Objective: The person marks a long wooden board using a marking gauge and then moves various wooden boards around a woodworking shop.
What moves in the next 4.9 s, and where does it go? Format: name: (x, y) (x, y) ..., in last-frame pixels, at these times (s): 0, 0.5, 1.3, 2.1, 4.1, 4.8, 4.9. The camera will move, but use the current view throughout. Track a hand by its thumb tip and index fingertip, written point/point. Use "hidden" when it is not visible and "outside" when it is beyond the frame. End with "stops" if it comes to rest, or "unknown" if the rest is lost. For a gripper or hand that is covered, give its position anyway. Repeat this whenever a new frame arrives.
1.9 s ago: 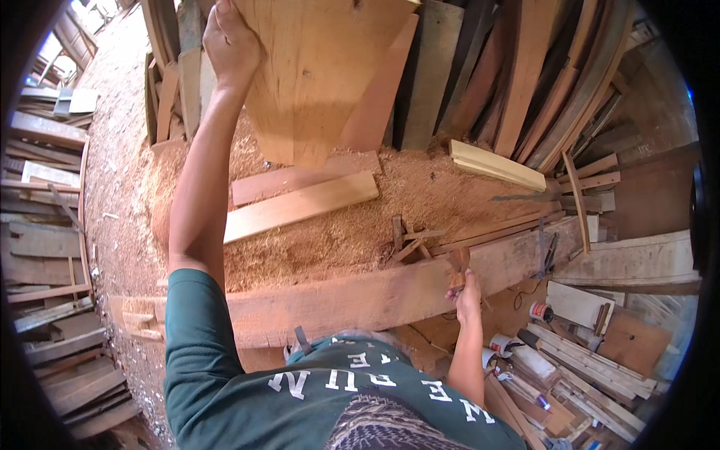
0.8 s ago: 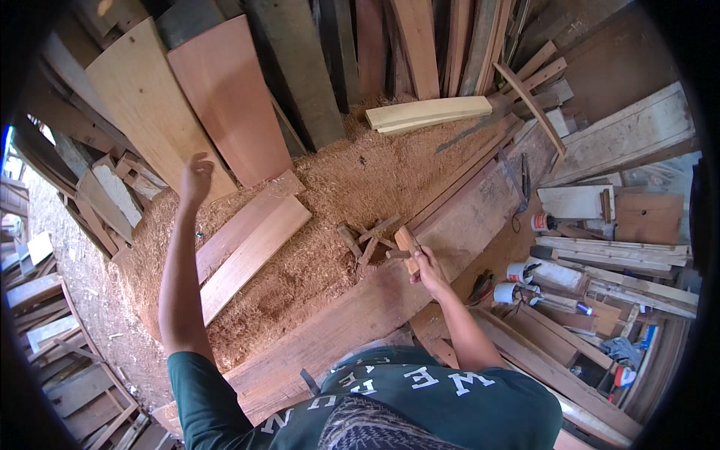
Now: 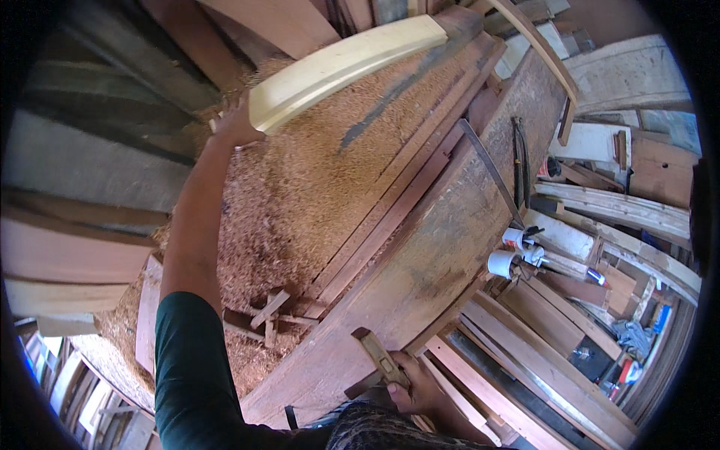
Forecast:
wooden marking gauge: (380, 360) (384, 323) (306, 361) (211, 432) (249, 436) (227, 421) (215, 427)
long pale board: (338, 65) (351, 63) (164, 353) (240, 421) outside outside outside
left hand: (259, 138)/(246, 89) (271, 137)/(259, 93) (198, 381)/(165, 348) outside/(303, 442) (227, 434)/(232, 442) (245, 427)/(249, 434) (255, 427)/(261, 435)
right hand: (388, 385)/(386, 353) (388, 348)/(393, 314) (319, 386)/(317, 347) (226, 439)/(204, 428) (267, 444)/(245, 431) (245, 431)/(226, 414) (231, 437)/(214, 421)

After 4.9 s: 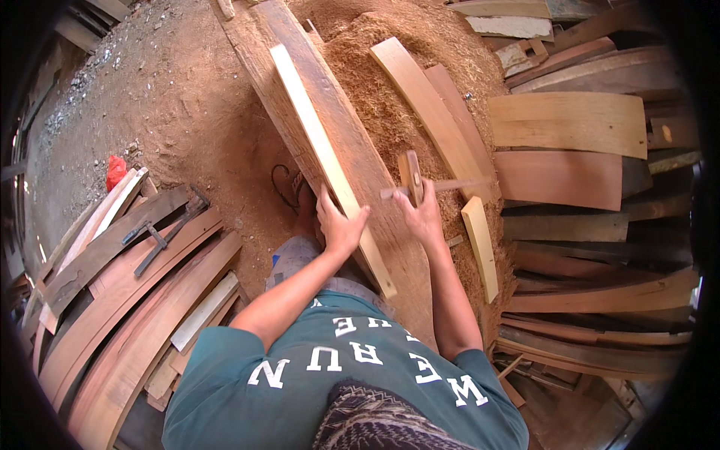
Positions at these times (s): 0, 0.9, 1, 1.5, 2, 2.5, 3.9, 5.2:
wooden marking gauge: (412, 182) (320, 99) (313, 84) (400, 114) (500, 158) (470, 319) (419, 279) (354, 182)
long pale board: (334, 171) (339, 178) (340, 182) (345, 184) outside (324, 106) (337, 162) (301, 104)
left hand: (365, 209)/(321, 185) (343, 144)/(307, 126) (343, 143)/(307, 128) (327, 114)/(291, 101) unknown
right hand: (393, 195)/(412, 181) (301, 115)/(326, 95) (291, 102)/(318, 87) (383, 120)/(400, 121) (517, 180)/(501, 148) (452, 358)/(492, 281) (390, 303)/(427, 274) (337, 202)/(362, 179)

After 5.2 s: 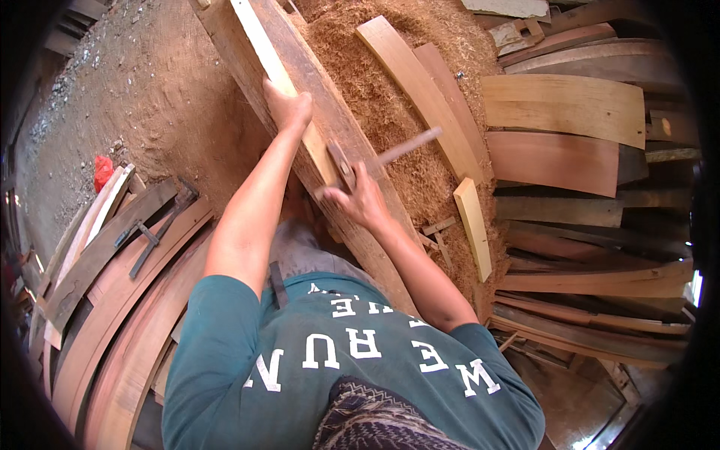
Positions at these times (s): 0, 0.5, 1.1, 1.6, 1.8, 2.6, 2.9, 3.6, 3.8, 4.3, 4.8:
wooden marking gauge: (343, 170) (352, 185) (374, 131) (314, 76) (321, 98) (430, 152) (504, 178) (429, 349) outside (527, 356) (429, 270)
long pale board: (286, 90) (292, 103) (341, 193) (341, 184) (339, 181) (329, 167) (200, 102) (295, 273) (364, 299) (262, 282) (318, 146)
left hand: (300, 93)/(266, 75) (298, 91)/(263, 75) (344, 172)/(294, 148) (342, 146)/(307, 120) (345, 148)/(308, 123) (300, 72)/(278, 53) unknown
right hand: (326, 192)/(351, 166) (335, 209)/(356, 183) (357, 147)/(377, 134) (293, 97)/(325, 78) (299, 119)/(329, 98) (418, 159)/(428, 160) (519, 201)/(501, 168) (390, 377)/(452, 318) (574, 145)/(548, 23) (382, 401)/(603, 280) (393, 290)/(434, 266)

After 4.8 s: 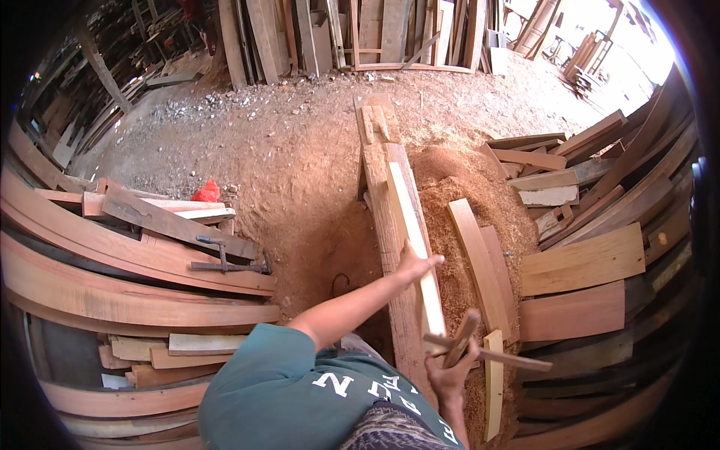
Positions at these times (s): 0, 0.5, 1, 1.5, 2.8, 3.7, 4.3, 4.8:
wooden marking gauge: (462, 341) (448, 340) (420, 292) (439, 302) (413, 398) (442, 414) (462, 388) (462, 390)
long pale board: (415, 247) (402, 236) (396, 222) (391, 222) (508, 264) stops
long pale board with a dark knot: (494, 385) (494, 385) (494, 385) (494, 385) (494, 385) (484, 347) (416, 288) (408, 282)
left hand: (438, 260)/(402, 238) (412, 251)/(395, 229) (407, 231)/(389, 210) (403, 225)/(388, 216) (497, 299)/(494, 293) (441, 296)/(440, 287) (347, 235)/(348, 209) (391, 290)/(406, 273)
right hand: (430, 357)/(467, 336) (441, 345)/(445, 339) (408, 300)/(424, 292) (424, 310)/(439, 306) (407, 393)/(408, 403) (434, 413)/(439, 417) (449, 391)/(460, 389) (450, 393)/(460, 392)

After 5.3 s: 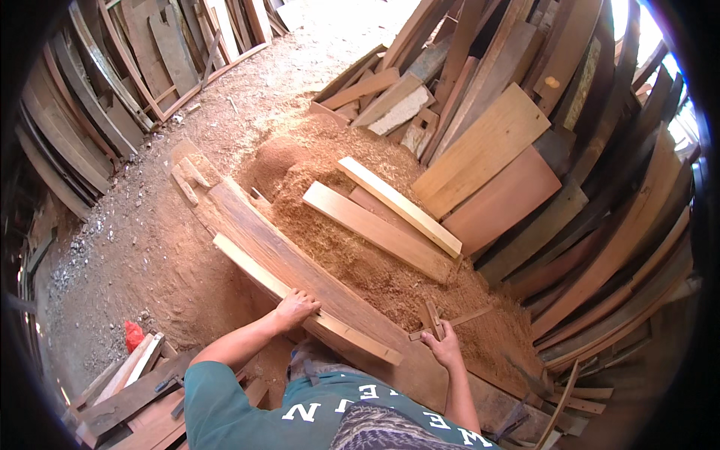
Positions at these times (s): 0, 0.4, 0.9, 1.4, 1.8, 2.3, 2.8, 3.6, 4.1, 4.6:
wooden marking gauge: (433, 321) (377, 301) (326, 296) (319, 306) (314, 302) (379, 317) (274, 258) (247, 232) (338, 250) (344, 243)
long pale board with a dark knot: (304, 306) (258, 258) (258, 255) (267, 270) (267, 269) (279, 286) (315, 319) (307, 310) (291, 294) (174, 295)
left hand: (308, 310)/(313, 307) (258, 259)/(264, 253) (281, 257)/(252, 255) (275, 262)/(251, 256) (272, 257)/(249, 252) (288, 282)/(261, 274) (296, 281)/(275, 277) (298, 284)/(266, 279) (260, 248)/(235, 237) (239, 231)/(160, 183)
right hand: (423, 334)/(433, 324) (367, 315)/(380, 301) (320, 313)/(328, 289) (313, 327)/(325, 303) (308, 320)/(320, 297) (369, 335)/(383, 317) (267, 274)/(281, 254) (238, 250)/(255, 230) (331, 255)/(340, 253) (389, 257)/(352, 217)

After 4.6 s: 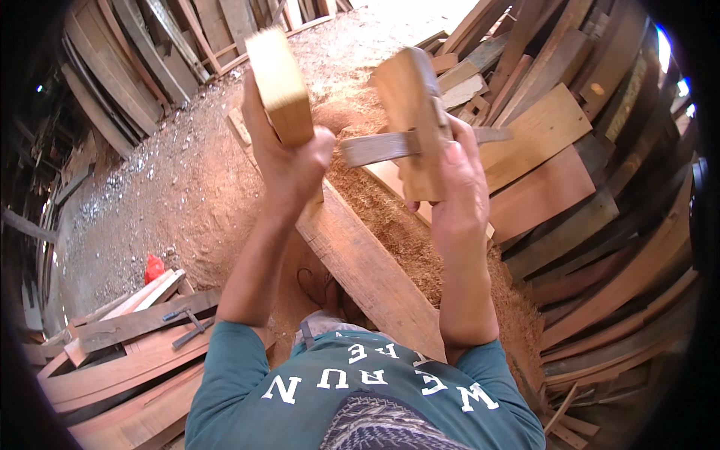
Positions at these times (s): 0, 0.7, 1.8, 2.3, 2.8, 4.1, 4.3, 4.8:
wooden marking gauge: (416, 129) (497, 207) (450, 303) (395, 255) (345, 244) (365, 210) (330, 191) (329, 173)
long pale board with a dark knot: (287, 107) (409, 253) (316, 204) (303, 178) (306, 195) (352, 259) (355, 261) (353, 254)
left hand: (315, 135)/(261, 77) (422, 255)/(385, 208) (352, 250)/(362, 248) (315, 200)/(316, 191) (315, 196)/(294, 187) (352, 244)/(317, 234) (353, 224)/(330, 216) (351, 232)/(324, 218)
right hand: (450, 139)/(424, 117) (510, 224)/(488, 208) (462, 306)/(451, 301) (391, 265)/(397, 253) (331, 254)/(350, 241) (352, 219)/(367, 213) (321, 205)/(339, 195) (314, 185)/(332, 179)

